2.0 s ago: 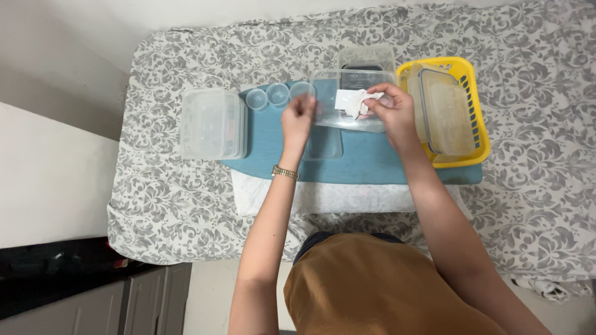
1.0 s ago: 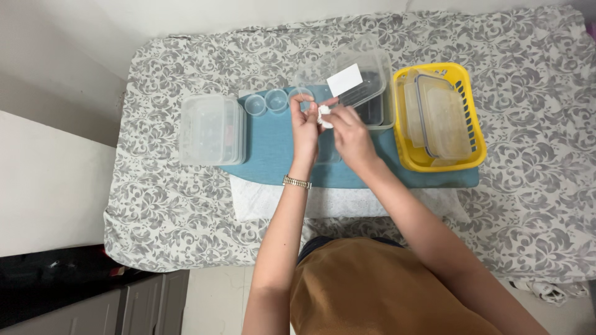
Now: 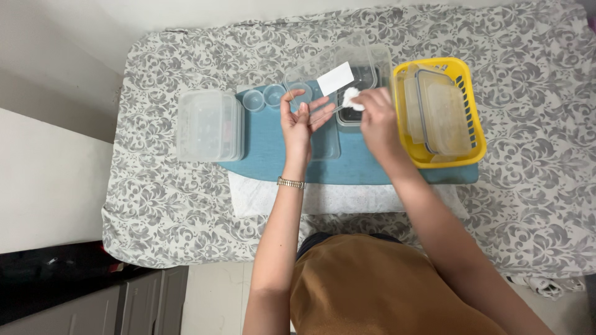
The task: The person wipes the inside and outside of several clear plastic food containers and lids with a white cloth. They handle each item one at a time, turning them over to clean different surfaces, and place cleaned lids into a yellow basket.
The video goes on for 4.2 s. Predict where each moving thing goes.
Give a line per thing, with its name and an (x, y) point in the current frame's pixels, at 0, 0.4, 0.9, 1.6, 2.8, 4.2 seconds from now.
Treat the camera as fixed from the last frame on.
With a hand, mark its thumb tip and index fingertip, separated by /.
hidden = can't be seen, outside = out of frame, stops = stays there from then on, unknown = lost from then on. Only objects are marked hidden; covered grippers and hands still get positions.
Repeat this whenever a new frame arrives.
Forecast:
clear rectangular lid with label: (334, 79) (338, 81) (337, 78) (339, 78) (356, 88) (363, 100)
small white cloth: (353, 99) (337, 113) (368, 93) (346, 107) (371, 104) (367, 117)
left hand: (302, 101)/(303, 92) (307, 101)/(306, 91) (305, 100)/(305, 90) (307, 100)/(306, 91) (338, 139)/(361, 116) (338, 123)/(372, 97)
right hand: (369, 109)/(356, 99) (353, 121)/(340, 112) (382, 102)/(371, 94) (359, 114)/(348, 106) (377, 100)/(370, 98) (369, 112)/(370, 108)

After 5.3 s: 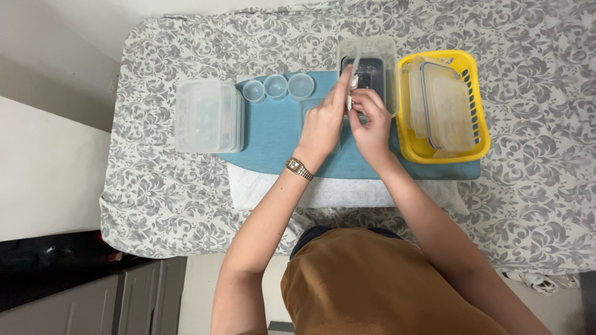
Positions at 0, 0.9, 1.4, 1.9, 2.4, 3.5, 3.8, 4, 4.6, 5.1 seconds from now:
clear rectangular lid with label: (354, 82) (354, 77) (356, 74) (356, 74) (360, 73) (351, 99) (344, 88) (336, 88) (323, 78) (324, 76)
small white cloth: (352, 93) (354, 98) (359, 87) (364, 75) (361, 84) (337, 85) (328, 108) (330, 122) (362, 95) (346, 107)
left hand: (338, 108)/(346, 67) (338, 107)/(353, 69) (342, 104)/(352, 67) (338, 109)/(368, 78) (339, 105)/(358, 72) (331, 102)/(325, 73) (319, 94)/(312, 70) (308, 93)/(298, 72) (303, 89)/(299, 75) (318, 97)/(308, 79)
right hand: (351, 108)/(350, 99) (349, 105)/(349, 94) (348, 106)/(346, 100) (368, 85)/(372, 78) (355, 94)/(364, 77) (341, 91)/(338, 78) (337, 116)/(328, 106) (340, 129)/(331, 121) (361, 99)/(360, 89) (352, 115)/(349, 103)

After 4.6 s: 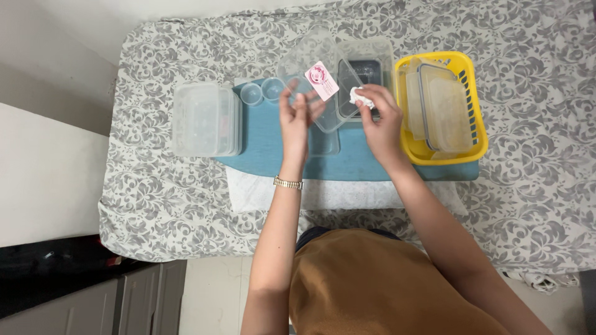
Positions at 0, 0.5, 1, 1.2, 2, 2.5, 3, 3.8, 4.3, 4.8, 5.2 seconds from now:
clear rectangular lid with label: (320, 81) (321, 78) (320, 82) (322, 83) (326, 91) (339, 104) (316, 88) (335, 108) (329, 93) (333, 90) (326, 87)
small white cloth: (359, 98) (343, 110) (338, 118) (356, 103) (341, 111) (345, 67) (350, 111) (359, 103) (349, 104) (319, 132) (337, 125)
left hand: (300, 92)/(296, 78) (315, 99)/(305, 82) (314, 104)/(303, 87) (314, 105)/(305, 87) (322, 108)/(314, 87) (328, 118)/(326, 97) (310, 105)/(305, 88) (296, 111)/(296, 96) (308, 111)/(313, 94) (308, 105)/(316, 88) (302, 104)/(309, 87)
right hand: (358, 101)/(357, 92) (349, 118)/(346, 105) (348, 125)/(342, 114) (362, 109)/(360, 102) (348, 116)/(338, 103) (360, 72)/(349, 60) (361, 117)/(356, 111) (367, 100)/(367, 96) (355, 112)/(349, 101) (326, 140)/(317, 130) (351, 128)/(339, 122)

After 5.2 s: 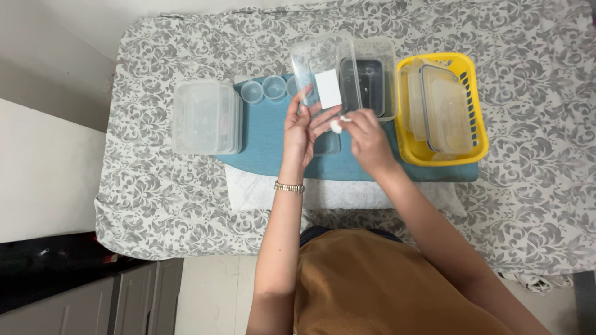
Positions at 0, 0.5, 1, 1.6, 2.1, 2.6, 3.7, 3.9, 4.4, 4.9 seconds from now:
clear rectangular lid with label: (328, 87) (334, 89) (328, 94) (340, 104) (341, 93) (345, 103) (348, 112) (346, 109) (346, 118) (348, 119)
small white cloth: (338, 125) (321, 133) (348, 111) (355, 73) (321, 123) (328, 81) (340, 64) (344, 63) (337, 74) (323, 91)
left hand: (303, 103)/(310, 86) (309, 105)/(316, 89) (305, 108)/(309, 91) (313, 113)/(321, 97) (310, 108)/(312, 86) (319, 112)/(323, 93) (322, 116)/(327, 95) (318, 116)/(323, 96) (326, 107)/(325, 86) (326, 111)/(320, 90)
right hand: (352, 127)/(340, 121) (334, 140)/(322, 132) (357, 117)/(349, 110) (366, 80)/(359, 72) (334, 130)/(322, 117) (342, 87)/(329, 75) (350, 67)/(343, 60) (352, 65)/(349, 58) (344, 79)/(341, 74) (330, 98)/(325, 90)

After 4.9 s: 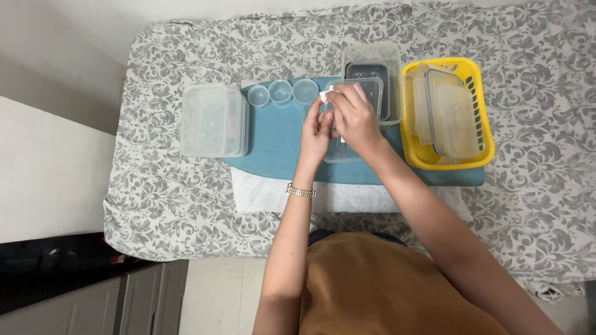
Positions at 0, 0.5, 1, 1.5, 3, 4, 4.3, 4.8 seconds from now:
clear rectangular lid with label: (352, 122) (344, 120) (336, 113) (335, 107) (362, 113) (338, 101) (339, 104) (335, 99)
small white cloth: (327, 94) (361, 77) (347, 109) (361, 102) (329, 91) (364, 112) (368, 92) (364, 95)
left hand: (331, 114)/(324, 93) (321, 110)/(318, 88) (313, 106)/(307, 85) (308, 107)/(305, 95) (329, 119)/(324, 99) (306, 110)/(301, 92) (307, 113)/(303, 94) (302, 108)/(296, 90)
right hand: (334, 101)/(329, 93) (365, 78)/(364, 73) (348, 116)/(343, 112) (364, 104)/(361, 101) (336, 97)/(330, 88) (375, 116)/(369, 112) (378, 96)/(371, 91) (376, 99)/(369, 95)

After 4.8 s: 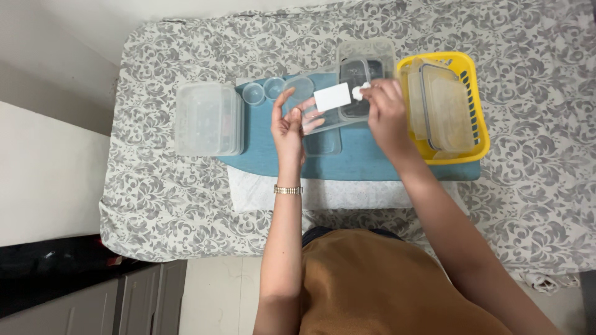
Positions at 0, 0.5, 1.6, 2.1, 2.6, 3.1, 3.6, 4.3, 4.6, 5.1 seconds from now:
clear rectangular lid with label: (331, 97) (332, 90) (328, 93) (316, 110) (313, 105) (322, 101) (332, 106) (335, 106) (331, 108) (316, 102)
small white cloth: (359, 92) (333, 120) (371, 100) (350, 129) (347, 115) (319, 129) (326, 101) (320, 134) (321, 144) (349, 120)
left hand: (298, 107)/(292, 88) (299, 103)/(291, 86) (299, 103)/(291, 90) (267, 113)/(297, 101) (292, 103)/(297, 90) (296, 101)/(305, 85) (312, 104)/(319, 86) (296, 102)/(311, 85) (293, 102)/(300, 82) (278, 102)/(286, 82)
right hand: (372, 96)/(364, 92) (347, 127)/(335, 119) (372, 103)/(371, 103) (360, 132)/(351, 125) (357, 118)/(351, 116) (326, 137)/(322, 130) (335, 108)/(328, 99) (332, 142)/(322, 134) (335, 150)/(325, 146) (359, 128)/(350, 123)

